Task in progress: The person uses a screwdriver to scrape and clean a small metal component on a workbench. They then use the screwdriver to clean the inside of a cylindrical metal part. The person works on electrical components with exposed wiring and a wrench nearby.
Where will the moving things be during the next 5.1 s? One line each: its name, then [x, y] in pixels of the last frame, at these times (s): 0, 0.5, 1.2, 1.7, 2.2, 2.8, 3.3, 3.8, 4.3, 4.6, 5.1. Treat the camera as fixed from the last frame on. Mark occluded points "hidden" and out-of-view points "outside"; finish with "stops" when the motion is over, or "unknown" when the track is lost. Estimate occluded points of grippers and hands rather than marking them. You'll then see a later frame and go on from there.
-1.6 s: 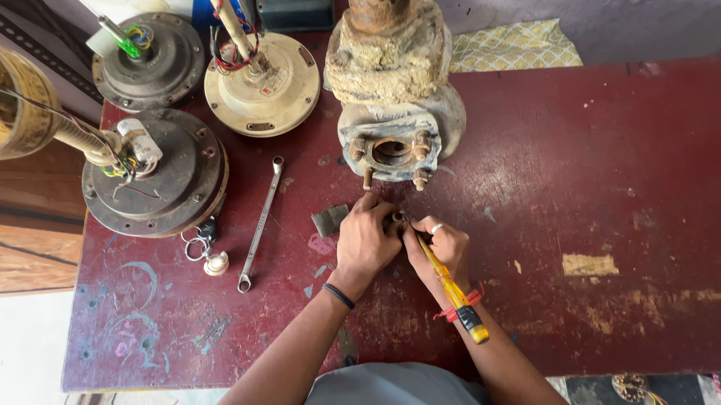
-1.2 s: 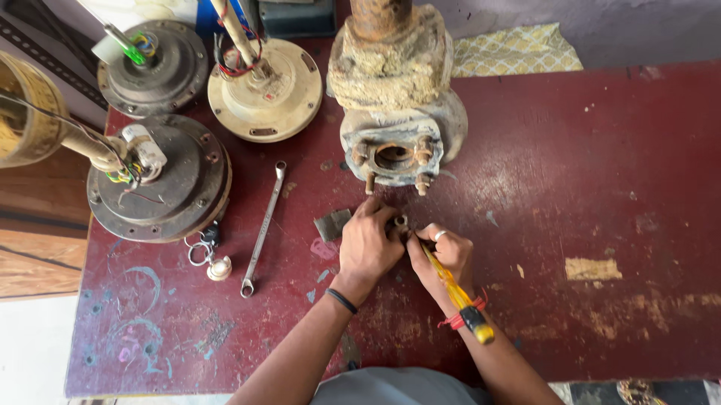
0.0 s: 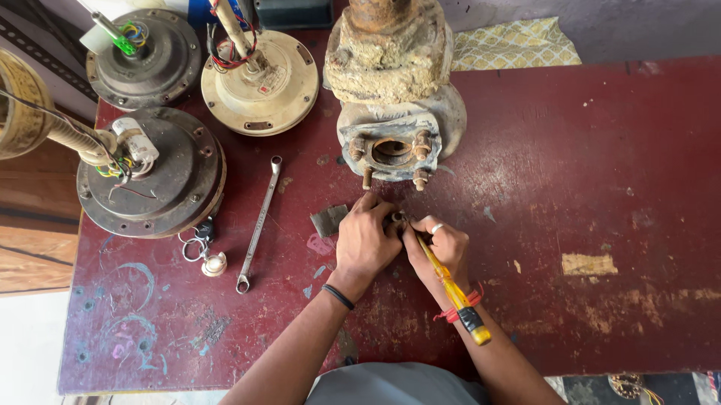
yellow screwdriver with black tape: [449, 287] [453, 284] [455, 289] [456, 286] [456, 283] [456, 282] [457, 285] [457, 284] [455, 281] [459, 282] [466, 281]

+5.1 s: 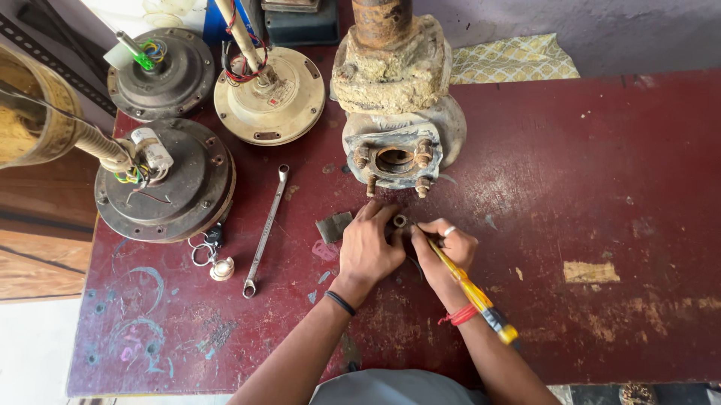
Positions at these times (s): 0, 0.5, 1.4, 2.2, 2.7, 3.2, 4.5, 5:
yellow screwdriver with black tape: [466, 285] [458, 285] [451, 290] [454, 291] [453, 287] [449, 287] stops

